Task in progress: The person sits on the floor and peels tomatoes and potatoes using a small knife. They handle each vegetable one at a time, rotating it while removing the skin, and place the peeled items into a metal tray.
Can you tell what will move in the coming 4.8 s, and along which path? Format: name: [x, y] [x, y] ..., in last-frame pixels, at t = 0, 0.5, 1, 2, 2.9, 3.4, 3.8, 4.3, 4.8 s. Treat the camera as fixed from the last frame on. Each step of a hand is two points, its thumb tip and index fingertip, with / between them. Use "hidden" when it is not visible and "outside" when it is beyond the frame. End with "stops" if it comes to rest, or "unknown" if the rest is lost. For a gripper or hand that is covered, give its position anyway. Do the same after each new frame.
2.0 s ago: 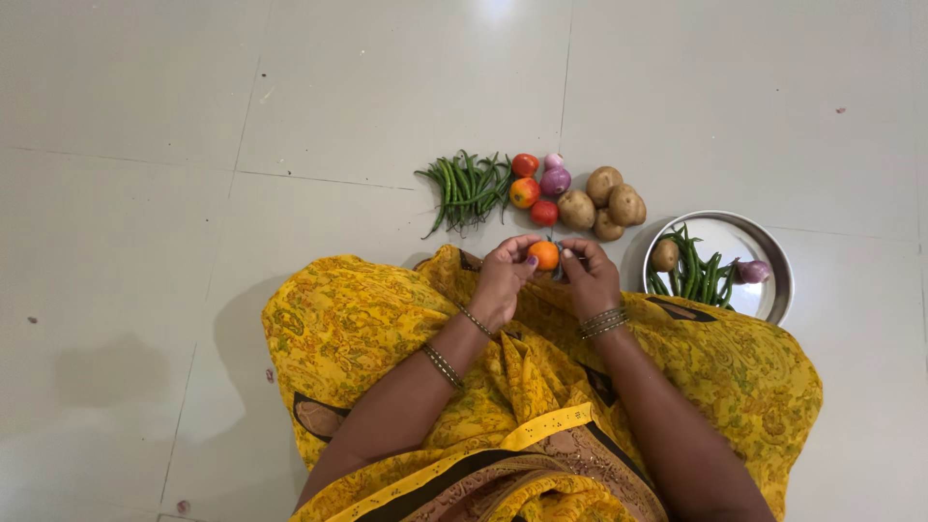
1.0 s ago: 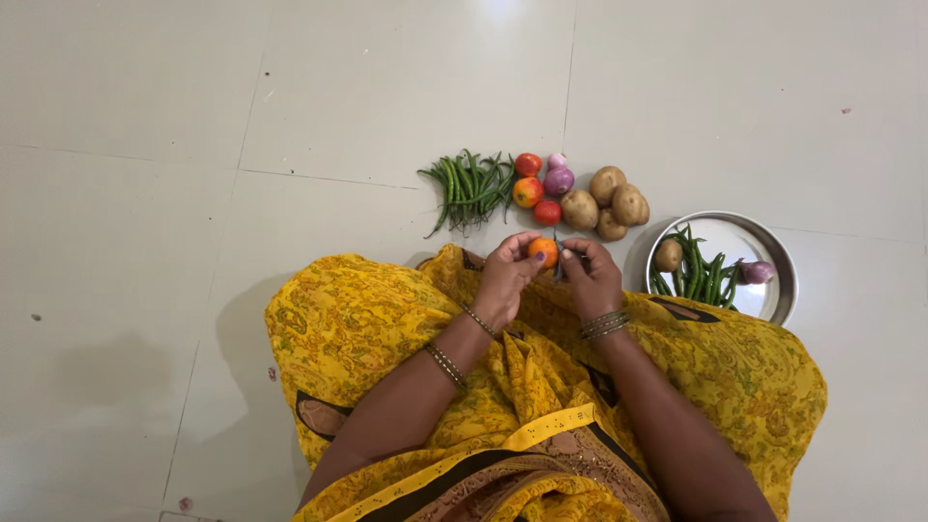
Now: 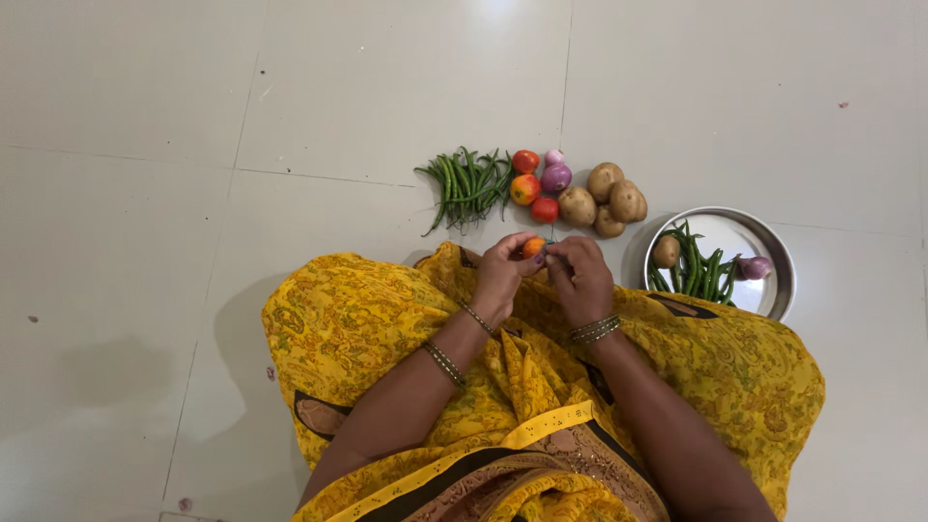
small orange tomato: [534, 248] [539, 251] [543, 260] [546, 260] [546, 259] [535, 256] [546, 259] stops
small teal-grey cloth: [548, 246] [557, 259] [554, 248] [561, 255] [562, 256] [547, 252] [564, 261] [555, 257] [564, 260]
left hand: [539, 256]/[538, 237] [535, 256]/[536, 235] [542, 265]/[546, 245] [543, 263]/[539, 240] [539, 264]/[542, 244] [544, 265]/[546, 243] [544, 262]/[548, 241] [552, 276]/[552, 248] [550, 265]/[546, 246]
right hand: [551, 257]/[554, 249] [562, 248]/[561, 242] [560, 249]/[562, 242] [565, 248]/[562, 243] [566, 248]/[564, 243] [551, 259]/[553, 249] [571, 250]/[567, 246] [560, 256]/[565, 247] [571, 252]/[569, 249]

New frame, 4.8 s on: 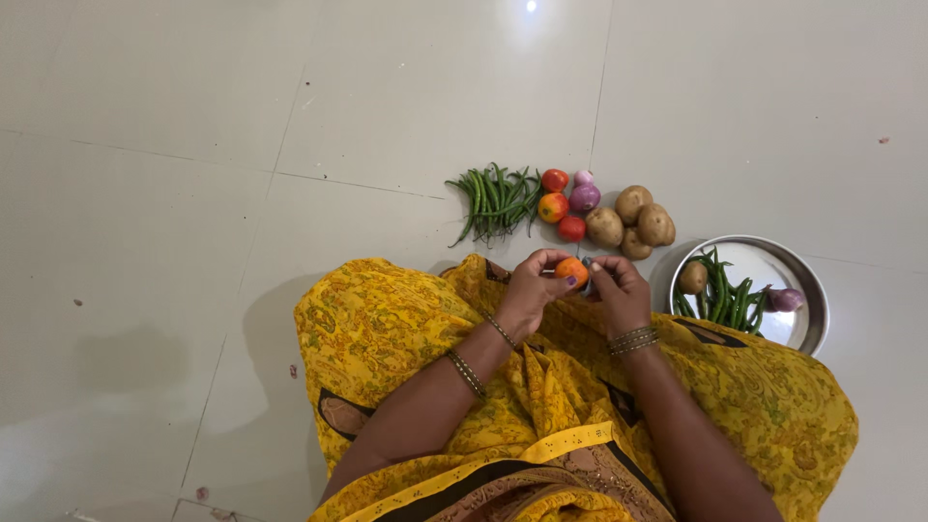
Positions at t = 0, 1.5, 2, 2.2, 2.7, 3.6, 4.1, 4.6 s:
small orange tomato: [571, 274] [569, 274] [562, 276] [573, 276] [557, 273] [564, 276] [540, 263] [524, 242]
small teal-grey cloth: [587, 274] [585, 279] [577, 269] [589, 277] [572, 269] [581, 278] [591, 270] [839, 265]
left hand: [573, 278]/[570, 260] [575, 290]/[567, 262] [574, 289]/[570, 260] [580, 291]/[573, 262] [566, 287]/[561, 260] [575, 293]/[569, 266] [557, 273]/[539, 258] [535, 251]/[519, 233]
right hand: [595, 266]/[593, 264] [592, 265]/[588, 264] [580, 273]/[583, 266] [594, 264]/[590, 260] [579, 272]/[582, 264] [586, 268]/[587, 263] [605, 260]/[606, 257] [871, 268]/[876, 265]

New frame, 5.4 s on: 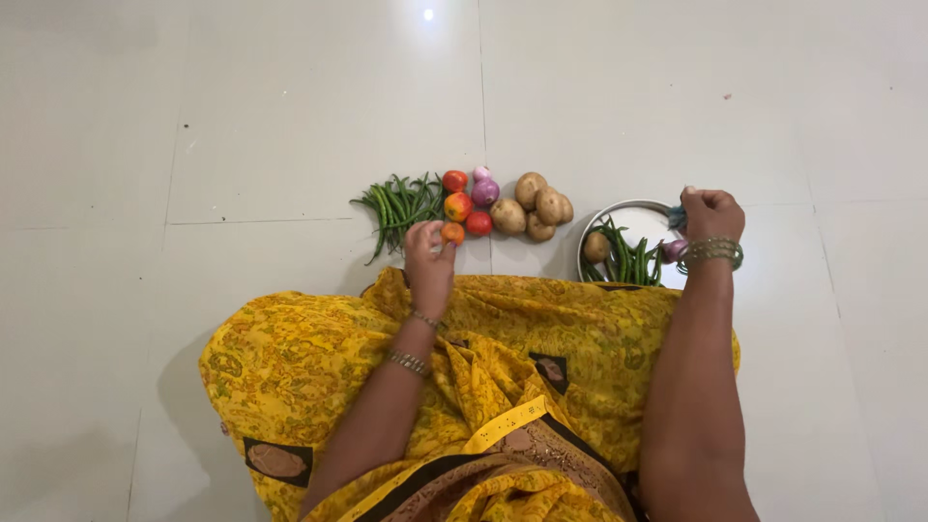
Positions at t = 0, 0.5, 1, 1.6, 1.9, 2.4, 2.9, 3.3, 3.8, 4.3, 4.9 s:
small teal-grey cloth: [677, 218] hidden hidden [488, 270] [473, 279] [448, 295] [457, 285] [447, 288] [445, 288] [447, 282] [453, 276]
small brown potato: [596, 246] [591, 242] [584, 232] [462, 304] [458, 304] [453, 304] [457, 305] hidden hidden hidden hidden
left hand: [453, 243]/[441, 223] [454, 280]/[451, 264] [481, 287]/[484, 285] [459, 271]/[480, 281] [433, 265]/[454, 274] [441, 262]/[456, 275] [447, 264]/[466, 278] [436, 259]/[454, 276] [424, 261]/[446, 272] [427, 256]/[451, 271] [444, 262]/[461, 276]
right hand: [686, 191]/[687, 196] [589, 248]/[596, 233] [581, 248]/[598, 216] [470, 278]/[483, 261] [453, 313]/[437, 278] [459, 293]/[448, 281] [464, 283]/[462, 273] [461, 299]/[451, 285] [454, 299]/[451, 287] [453, 293]/[453, 285] [458, 287]/[460, 280]

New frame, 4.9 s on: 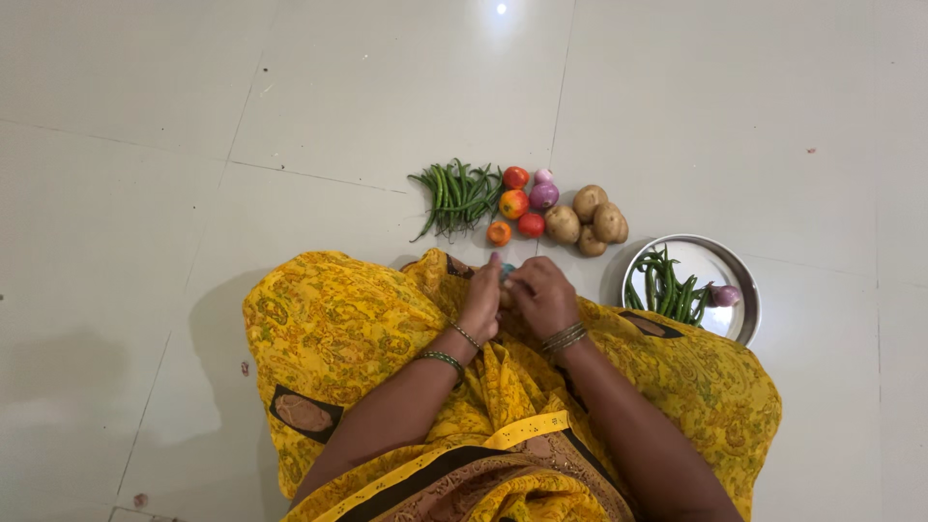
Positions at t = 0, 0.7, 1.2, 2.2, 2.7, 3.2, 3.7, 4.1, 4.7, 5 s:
small teal-grey cloth: [508, 273] [509, 273] [509, 274] [510, 277] [595, 239] [506, 275] [506, 273] [510, 276] stops
small brown potato: hidden hidden [518, 295] [497, 282] [498, 276] [497, 284] [495, 284] [505, 293] stops
left hand: [493, 258]/[507, 275] [490, 256]/[505, 274] [510, 263]/[519, 276] [481, 254]/[497, 269] [483, 248]/[496, 257] [487, 253]/[499, 266] [478, 254]/[494, 269] [498, 262]/[510, 276] [492, 261]/[502, 271] [491, 260]/[501, 271]
right hand: [510, 284]/[514, 278] [511, 285]/[515, 279] [523, 276]/[528, 272] [510, 282]/[516, 274] [610, 234]/[611, 236] [507, 287]/[512, 279] [508, 283]/[510, 275] [515, 280]/[518, 276] stops

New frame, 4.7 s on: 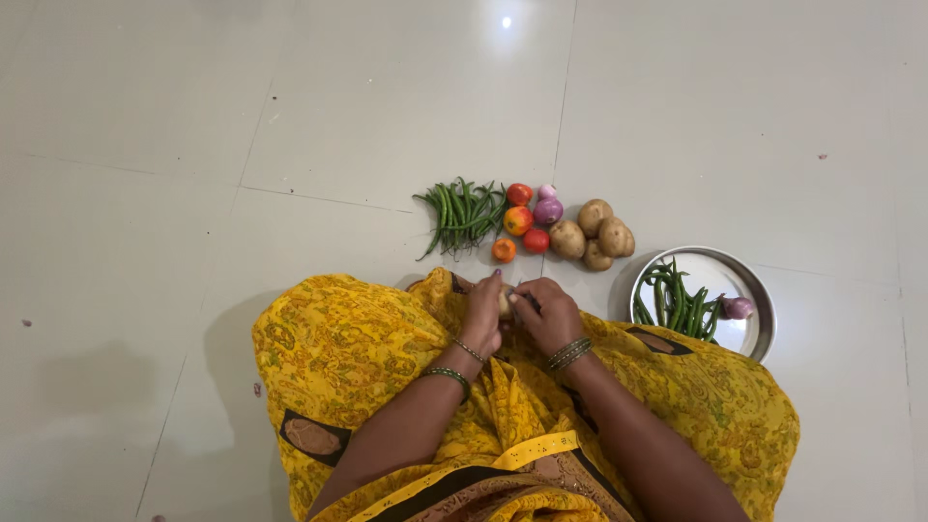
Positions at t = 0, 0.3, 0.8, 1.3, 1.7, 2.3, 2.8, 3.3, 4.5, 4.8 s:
small teal-grey cloth: [515, 293] [519, 290] [519, 291] [497, 299] [520, 290] [512, 279] [510, 287] [524, 279] [507, 283] [515, 283]
small brown potato: [505, 302] [506, 302] [510, 303] [498, 286] [509, 297] [508, 298] [495, 286] [508, 283] stops
left hand: [495, 274]/[505, 284] [494, 274]/[505, 284] [502, 271]/[509, 282] [476, 265]/[493, 276] [499, 265]/[509, 275] [499, 266]/[510, 272] [463, 258]/[491, 270] [483, 254]/[506, 269] [492, 261]/[512, 275] [483, 260]/[506, 269]
right hand: [515, 298]/[521, 291] [519, 293]/[525, 288] [520, 292]/[524, 287] [501, 308]/[506, 299] [522, 285]/[525, 284] [516, 291]/[518, 284] [509, 296]/[517, 286] [526, 273]/[524, 275] [524, 292]/[515, 274] [525, 295]/[519, 274]

